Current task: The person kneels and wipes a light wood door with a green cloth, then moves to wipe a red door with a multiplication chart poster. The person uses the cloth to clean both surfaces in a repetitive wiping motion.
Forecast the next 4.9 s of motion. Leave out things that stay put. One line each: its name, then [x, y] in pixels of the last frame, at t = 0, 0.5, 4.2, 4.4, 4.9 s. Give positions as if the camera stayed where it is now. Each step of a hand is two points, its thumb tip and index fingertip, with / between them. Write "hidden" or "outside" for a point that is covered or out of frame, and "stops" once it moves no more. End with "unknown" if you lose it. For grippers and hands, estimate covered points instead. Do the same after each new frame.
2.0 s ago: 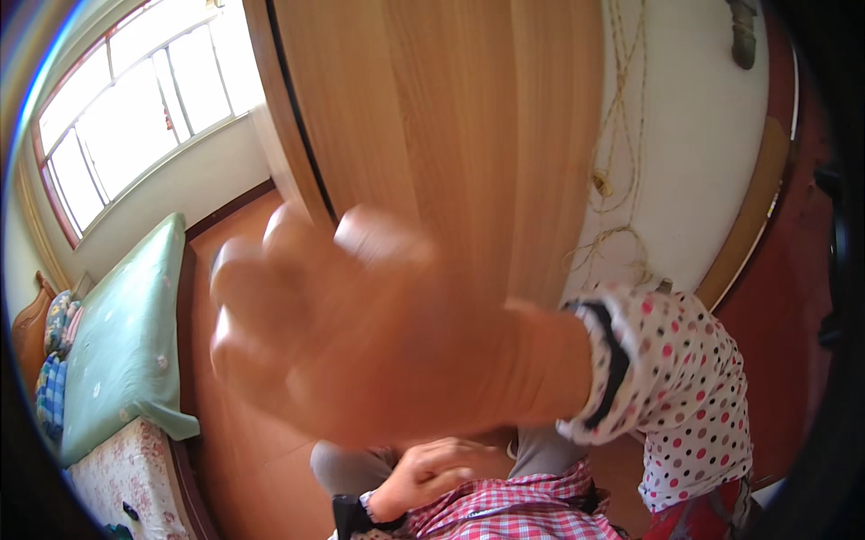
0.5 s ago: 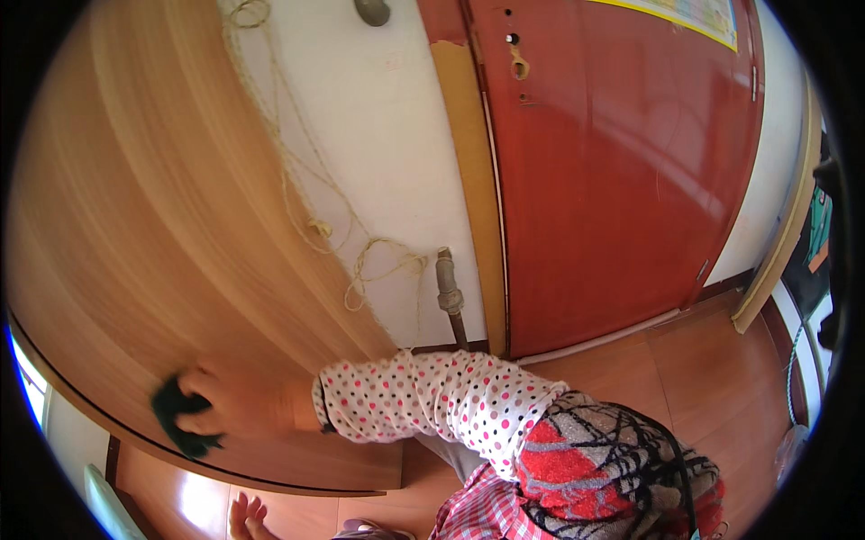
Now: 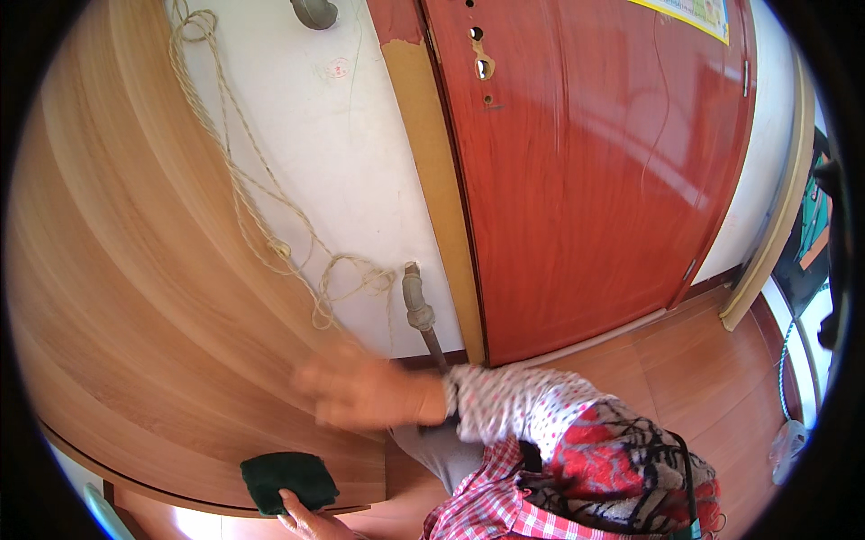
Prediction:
dark green cloth: [288, 482] [292, 497] [66, 193] hidden hidden
left hand: [309, 496]/[281, 482] [286, 505]/[284, 496] [60, 211]/[60, 172] unknown
right hand: [334, 404]/[307, 373] [451, 105]/[481, 69] [436, 62]/[453, 20] [447, 69]/[458, 28] [455, 78]/[464, 39]

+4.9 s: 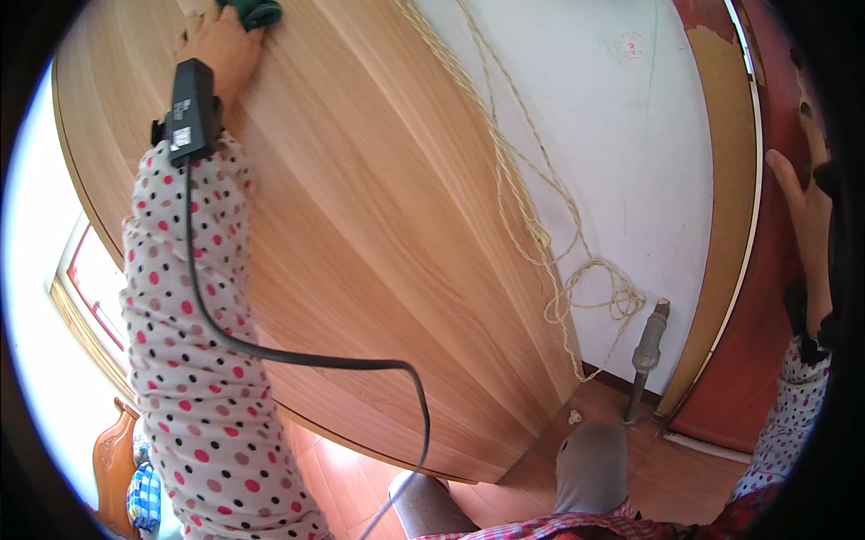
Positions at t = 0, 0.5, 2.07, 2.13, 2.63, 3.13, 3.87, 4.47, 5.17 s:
dark green cloth: [246, 9] [385, 99] [477, 213] [471, 227] [264, 78] [455, 166] [532, 286] [465, 221] [508, 284]
left hand: [248, 30]/[224, 13] [388, 120]/[385, 93] [482, 225]/[481, 205] [472, 241]/[473, 221] [262, 106]/[245, 68] [461, 185]/[458, 161] [534, 301]/[539, 276] [460, 235]/[459, 211] [511, 297]/[511, 269]

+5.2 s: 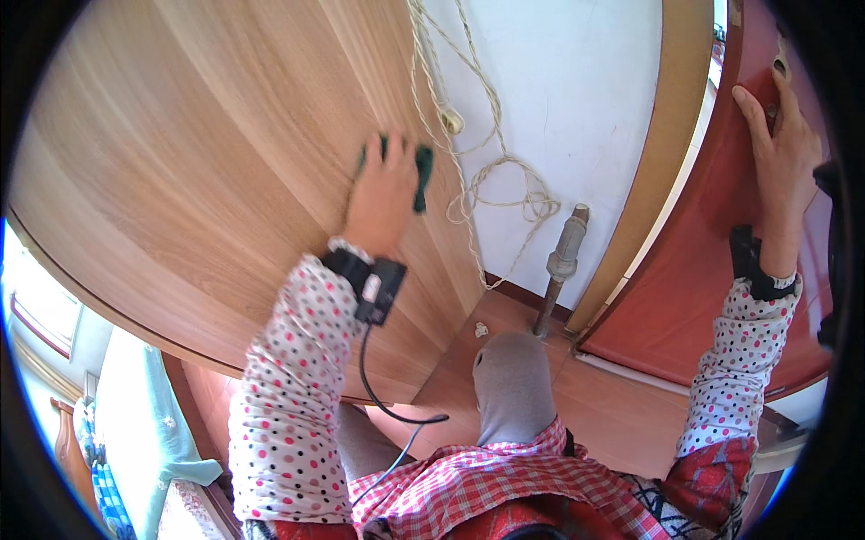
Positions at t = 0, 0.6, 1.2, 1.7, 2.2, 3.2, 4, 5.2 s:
dark green cloth: [401, 173] [251, 36] [390, 222] [347, 231] hidden hidden [393, 406] [409, 429]
red door with poster: [743, 209] [742, 213] [737, 220] [735, 216] [742, 222] [792, 255] stops
left hand: [404, 187]/[405, 156] [223, 49]/[223, 6] [386, 246]/[388, 214] [340, 254]/[339, 229] unknown
right hand: [742, 92]/[770, 71] [759, 96]/[775, 69] [762, 99]/[762, 69] [743, 97]/[765, 75] [748, 94]/[768, 73] [744, 102]/[765, 71] [443, 349]/[439, 324] [408, 410]/[400, 412]

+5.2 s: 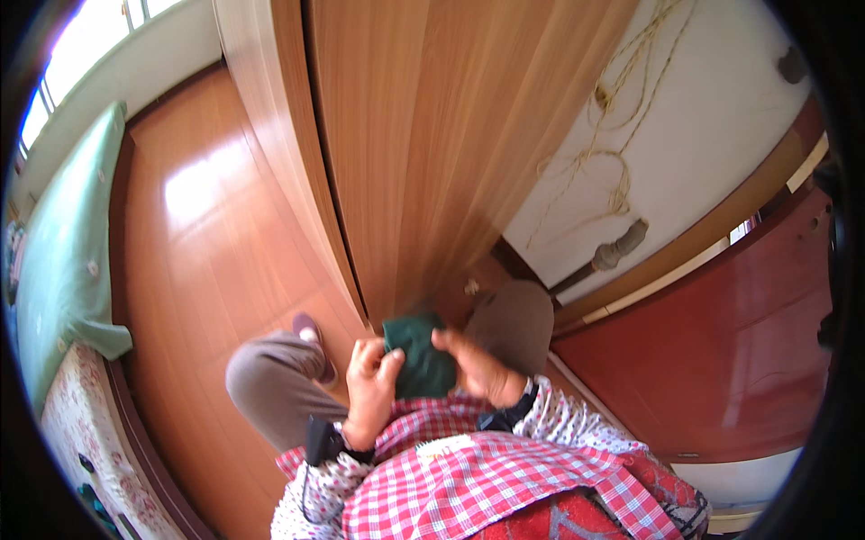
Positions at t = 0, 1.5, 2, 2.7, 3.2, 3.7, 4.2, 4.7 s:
dark green cloth: [418, 356] [385, 225] [350, 195] [271, 126] [354, 280] [386, 274] [412, 269] hidden
left hand: [401, 356]/[399, 350] [271, 355]/[259, 342] [264, 357]/[254, 349] [260, 359]/[251, 352] [259, 359]/[249, 353] [255, 363]/[246, 355] [255, 363]/[246, 357] [253, 357]/[240, 342]
right hand: [434, 334]/[412, 334] [386, 255]/[361, 236] unknown

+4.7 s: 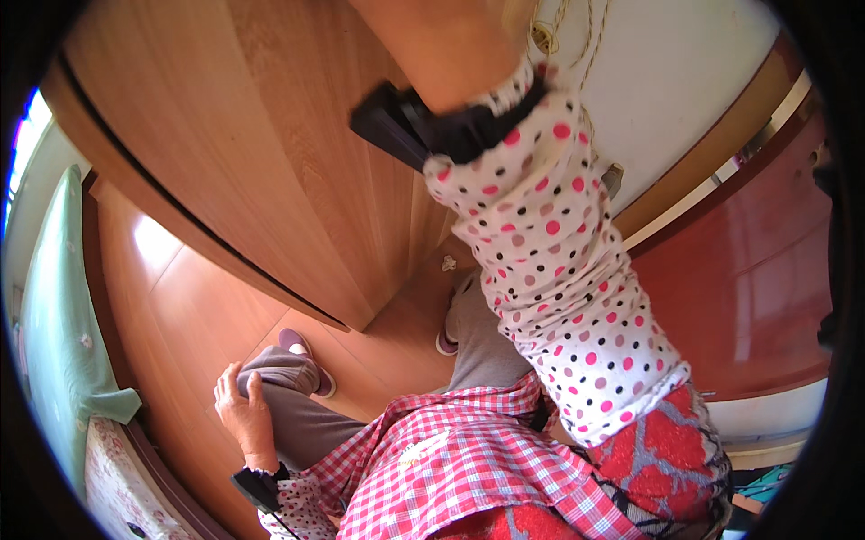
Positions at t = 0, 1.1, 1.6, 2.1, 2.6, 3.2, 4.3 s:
dark green cloth: hidden [407, 236] [390, 17] [455, 149] [438, 190] [449, 121] [438, 213]
left hand: [252, 376]/[237, 365] [231, 231]/[168, 241] [282, 195]/[206, 193] [210, 267]/[143, 291] [194, 252]/[139, 271] [200, 255]/[138, 272] [95, 394]/[57, 394]
right hand: outside [417, 217]/[425, 223] [331, 33]/outside [443, 143]/[467, 134] [445, 171]/[452, 174] [427, 130]/[464, 103] [442, 203]/[440, 202]

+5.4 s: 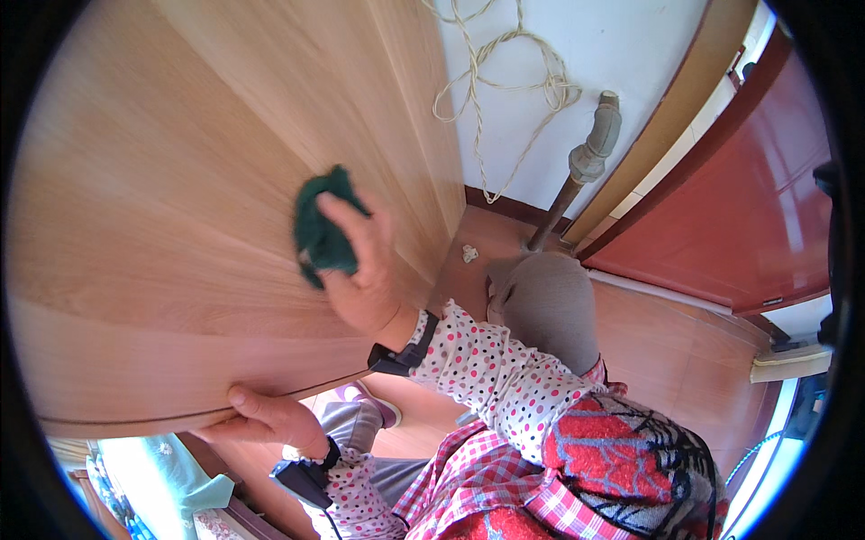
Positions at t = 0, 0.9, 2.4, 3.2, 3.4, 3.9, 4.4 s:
dark green cloth: [328, 227] [438, 276] [412, 264] [419, 304] [412, 265] [245, 304] [409, 249]
left hand: [226, 393]/[179, 408] outside [203, 429]/[171, 442] [196, 453]/[164, 456] [220, 414]/[188, 423] [244, 375]/[203, 379] [215, 426]/[182, 438]
right hand: [314, 259]/[323, 201] [439, 257]/[440, 253] [401, 263]/[421, 241] [417, 286]/[423, 280] [405, 252]/[420, 238] [245, 335]/[217, 292] [393, 253]/[418, 225]

